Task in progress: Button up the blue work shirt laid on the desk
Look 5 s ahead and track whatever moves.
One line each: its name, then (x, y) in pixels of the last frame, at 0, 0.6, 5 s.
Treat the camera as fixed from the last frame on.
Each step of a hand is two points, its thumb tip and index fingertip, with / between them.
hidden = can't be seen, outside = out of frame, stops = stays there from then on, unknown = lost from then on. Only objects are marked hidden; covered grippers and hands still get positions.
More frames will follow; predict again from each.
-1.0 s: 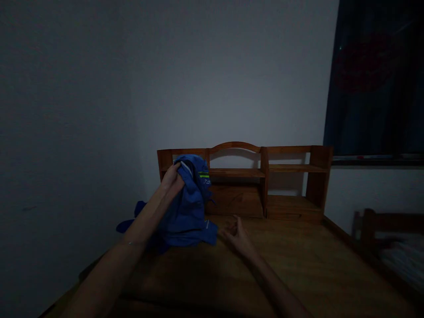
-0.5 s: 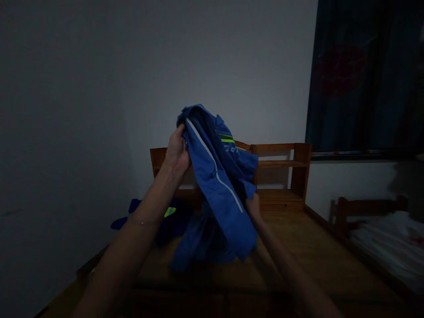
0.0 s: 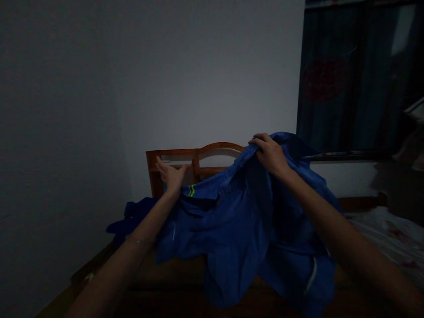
blue work shirt with thin neon stripe: (248, 221) (240, 229) (231, 253)
right hand: (260, 150)/(250, 142) (260, 160)/(256, 159) (238, 208)/(244, 201)

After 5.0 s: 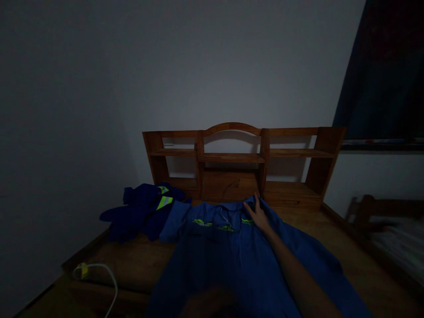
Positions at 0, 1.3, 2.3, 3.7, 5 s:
blue work shirt with thin neon stripe: (235, 258) (236, 243) (238, 249) stops
left hand: (226, 302)/(235, 284) (232, 214)/(234, 210) (234, 213)/(235, 212) (235, 216)/(233, 213) (237, 215)/(234, 210)
right hand: (247, 205)/(256, 196) (248, 219)/(243, 218) (239, 212)/(236, 212) stops

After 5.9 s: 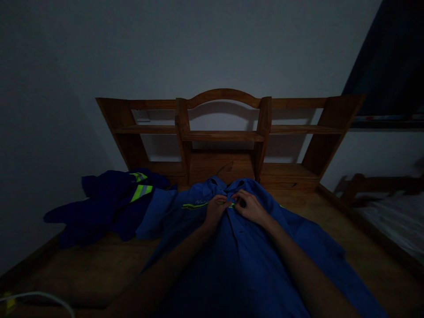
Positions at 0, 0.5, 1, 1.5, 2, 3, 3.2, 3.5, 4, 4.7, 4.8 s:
blue work shirt with thin neon stripe: (235, 246) (232, 242) (226, 242) (217, 223) (223, 220) (224, 222) (225, 225) (225, 227) (225, 229) (223, 231) (223, 232)
left hand: (231, 203)/(228, 199) (194, 190)/(191, 184) (172, 185)/(171, 185) (163, 161)/(165, 158) (182, 186)/(181, 175) (218, 205)/(219, 203) (218, 203)/(218, 203) (219, 201)/(218, 202) (219, 205)/(220, 204) (216, 207)/(219, 204) unknown
right hand: (238, 205)/(231, 200) (271, 194)/(276, 193) (283, 198)/(281, 205) (285, 164)/(280, 162) (270, 187)/(267, 173) (233, 208)/(228, 213) (232, 211)/(224, 211) (229, 203)/(222, 201) (227, 206)/(221, 205) (222, 204)/(222, 204) (223, 204)/(223, 203)

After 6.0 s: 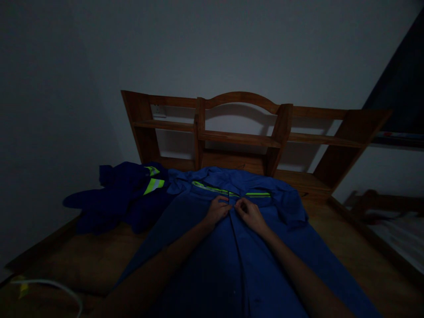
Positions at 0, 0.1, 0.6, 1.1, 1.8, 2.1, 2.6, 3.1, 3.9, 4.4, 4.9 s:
blue work shirt with thin neon stripe: (235, 235) (235, 235) (236, 237) (235, 237) (236, 238) (236, 237) (235, 237) (234, 226) (238, 229) (240, 234) (241, 237)
left hand: (233, 207)/(229, 200) (233, 206)/(229, 200) (235, 206)/(231, 199) (235, 210)/(234, 202) (233, 205)/(236, 203) (232, 202)/(234, 203) (208, 201)/(207, 192) (203, 183)/(202, 181) (233, 212)/(235, 208) (235, 213)/(235, 212) (235, 216)/(238, 214)
right hand: (238, 206)/(236, 207) (238, 205)/(237, 207) (238, 203)/(238, 207) (236, 205)/(237, 208) (240, 205)/(239, 208) (239, 204)/(238, 206) (258, 212)/(258, 202) (265, 195)/(261, 192) (251, 219)/(244, 224) (250, 225)/(243, 229) (251, 223)/(245, 227)

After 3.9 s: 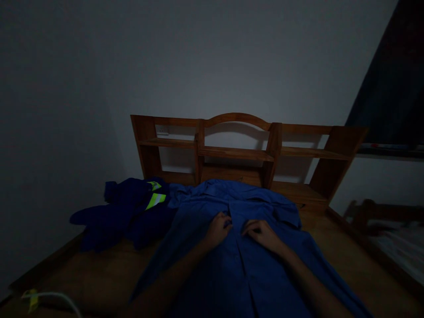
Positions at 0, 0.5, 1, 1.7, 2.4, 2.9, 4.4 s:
blue work shirt with thin neon stripe: (237, 243) (239, 249) (240, 252) stops
left hand: (231, 226)/(233, 222) (234, 227)/(233, 226) (233, 230)/(237, 228) (235, 230)/(237, 227) (241, 229)/(240, 227) (243, 231)/(239, 227) (239, 234)/(239, 223)
right hand: (249, 233)/(242, 238) (248, 238)/(242, 243) (249, 236)/(243, 241) (248, 233)/(239, 230) (246, 231)/(243, 229) stops

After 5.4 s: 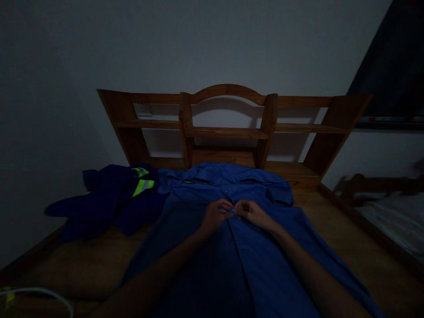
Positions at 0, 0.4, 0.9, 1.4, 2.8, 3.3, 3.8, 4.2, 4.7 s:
left hand: (232, 215)/(233, 207) (230, 212)/(230, 203) (226, 208)/(221, 188) (229, 207)/(237, 200) (229, 210)/(230, 198) (225, 207)/(231, 201) (226, 208)/(230, 209) (222, 208)/(233, 208) (223, 208)/(232, 211)
right hand: (235, 210)/(235, 212) (235, 212)/(235, 213) (234, 215)/(234, 216) (235, 216)/(235, 216) (236, 211)/(236, 196) (236, 209)/(243, 187) (236, 211)/(236, 196) stops

